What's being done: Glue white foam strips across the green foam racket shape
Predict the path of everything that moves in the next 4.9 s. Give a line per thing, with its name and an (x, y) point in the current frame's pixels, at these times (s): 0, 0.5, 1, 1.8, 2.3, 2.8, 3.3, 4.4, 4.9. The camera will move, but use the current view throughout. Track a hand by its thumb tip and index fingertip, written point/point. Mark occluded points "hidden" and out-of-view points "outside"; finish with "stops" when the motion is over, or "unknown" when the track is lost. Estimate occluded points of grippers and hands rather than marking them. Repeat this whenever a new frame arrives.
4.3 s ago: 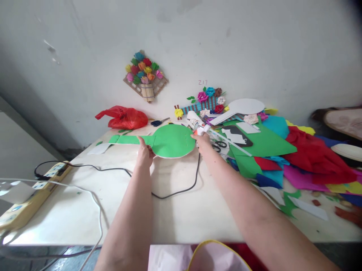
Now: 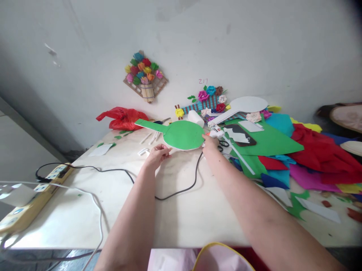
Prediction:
green foam racket shape: (181, 135) (181, 135) (181, 135) (183, 134) (183, 131) (183, 130) (181, 129) (176, 139) (174, 138)
left hand: (172, 149)/(167, 151) (171, 146)/(167, 150) (165, 142)/(161, 149) (167, 146)/(167, 145) (169, 147)/(167, 146) (171, 149)/(169, 146) (152, 141)/(150, 143) (134, 139)/(145, 142) (143, 137)/(151, 141)

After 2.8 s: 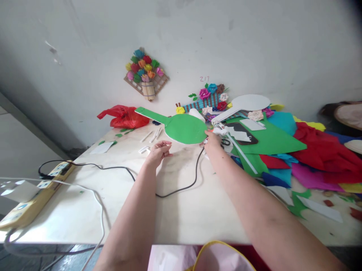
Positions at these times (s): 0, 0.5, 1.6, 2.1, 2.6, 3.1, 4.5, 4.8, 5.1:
green foam racket shape: (184, 129) (182, 128) (177, 137) (174, 137) (172, 137) (170, 136) (174, 147) stops
white hot glue gun: (219, 131) (217, 130) (211, 131) (210, 131) (206, 131) (204, 130) (201, 130) stops
left hand: (171, 147)/(170, 144) (153, 139)/(151, 141) (135, 137)/(145, 140) (143, 135)/(151, 139) (155, 139)/(152, 142) (154, 139)/(150, 143) (156, 139)/(154, 144) (156, 140)/(153, 145) (149, 137)/(154, 141)
right hand: (204, 131)/(210, 131) (203, 131)/(207, 131) (198, 134)/(201, 132) (197, 134)/(200, 131) (194, 134)/(197, 130) (192, 133)/(195, 129) (190, 135)/(192, 130) stops

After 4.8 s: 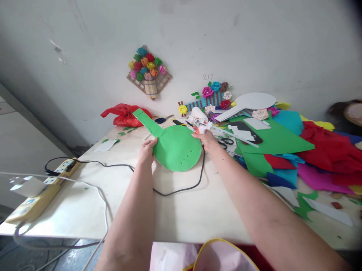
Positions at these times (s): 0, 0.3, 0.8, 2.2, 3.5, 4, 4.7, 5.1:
green foam racket shape: (175, 146) (175, 145) (175, 141) (183, 152) (183, 155) stops
white hot glue gun: (203, 129) (203, 129) (206, 127) hidden (192, 124) (165, 120) (151, 121) (150, 121)
black and yellow utility knife: (178, 123) (178, 123) (178, 123) (178, 123) (178, 123) (176, 121) (176, 120) (177, 111)
left hand: (158, 138)/(156, 143) (152, 135)/(156, 140) (152, 134)/(158, 138) (165, 141)/(165, 144) (175, 128)/(175, 133) (159, 122)/(167, 130) (146, 124)/(158, 128) (145, 125)/(156, 127)

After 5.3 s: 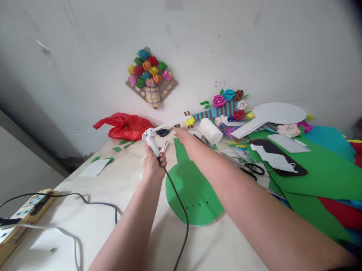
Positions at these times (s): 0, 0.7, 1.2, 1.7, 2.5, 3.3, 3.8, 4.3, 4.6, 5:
white hot glue gun: (151, 139) (174, 139) (183, 143) (184, 143) (182, 143) (179, 141) stops
dark pen: (201, 140) (200, 140) (200, 139) (207, 139) (208, 139) (215, 141) stops
flat white foam scrap: hidden hidden (200, 137) (200, 137) (200, 137) (200, 137) (196, 136) (218, 116) (224, 126) hidden
left hand: (146, 145)/(159, 148) (163, 139)/(180, 146) (175, 147)/(188, 151) (177, 149)/(189, 153) (176, 148)/(187, 152) (173, 149)/(183, 151) stops
right hand: (173, 128)/(175, 130) (195, 138)/(193, 142) (204, 151)/(199, 145) (198, 150)/(196, 149) (204, 146)/(207, 143) (195, 143)/(194, 145) (189, 142)/(196, 138) (207, 126)/(215, 119) (209, 126)/(210, 129) unknown

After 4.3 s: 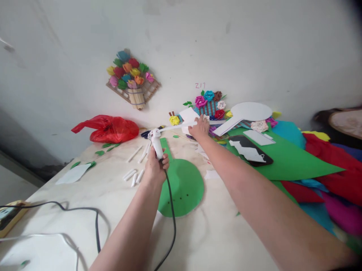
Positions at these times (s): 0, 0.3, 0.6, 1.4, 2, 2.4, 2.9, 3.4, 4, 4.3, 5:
white hot glue gun: (156, 141) (157, 142) (155, 142) (181, 136) (189, 143) (160, 162) (116, 177) (107, 184) (96, 191) stops
flat white foam scrap: (189, 117) (191, 125) hidden hidden hidden hidden hidden hidden hidden hidden hidden
left hand: (154, 148)/(164, 150) (155, 148)/(165, 150) (154, 148)/(163, 150) (168, 147)/(174, 154) (134, 155)/(139, 164) (111, 166)/(116, 171) (3, 155)/(27, 165) (72, 142)/(80, 152) (145, 153)/(147, 158) (163, 155)/(166, 164) (180, 151)/(185, 168)
right hand: (189, 126)/(197, 119) (190, 126)/(191, 128) unknown

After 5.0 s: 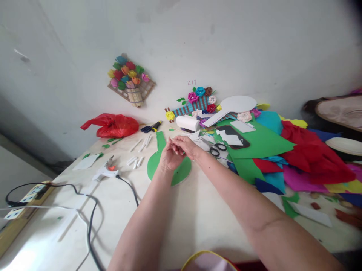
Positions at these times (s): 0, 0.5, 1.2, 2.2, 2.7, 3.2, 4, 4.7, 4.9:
white foam strip: hidden hidden hidden (147, 141) (147, 141) (142, 137) (171, 151) (169, 158) (168, 163)
white foam strip: hidden hidden hidden (149, 142) (149, 142) (149, 136) (160, 142) stops
left hand: (170, 138)/(174, 150) (168, 138)/(172, 146) (183, 141)/(185, 140) (140, 149)/(138, 149) (140, 151)/(138, 151) (137, 140)/(134, 139) (162, 153)/(162, 153) (161, 161)/(159, 163) (161, 166)/(159, 167)
right hand: (172, 140)/(176, 146) (186, 132)/(186, 136) (180, 134)/(178, 138) (180, 140)/(181, 147) (174, 144)/(176, 150) (175, 142)/(177, 149) (178, 149)/(179, 148) (177, 155)/(178, 154) (178, 161)/(178, 160)

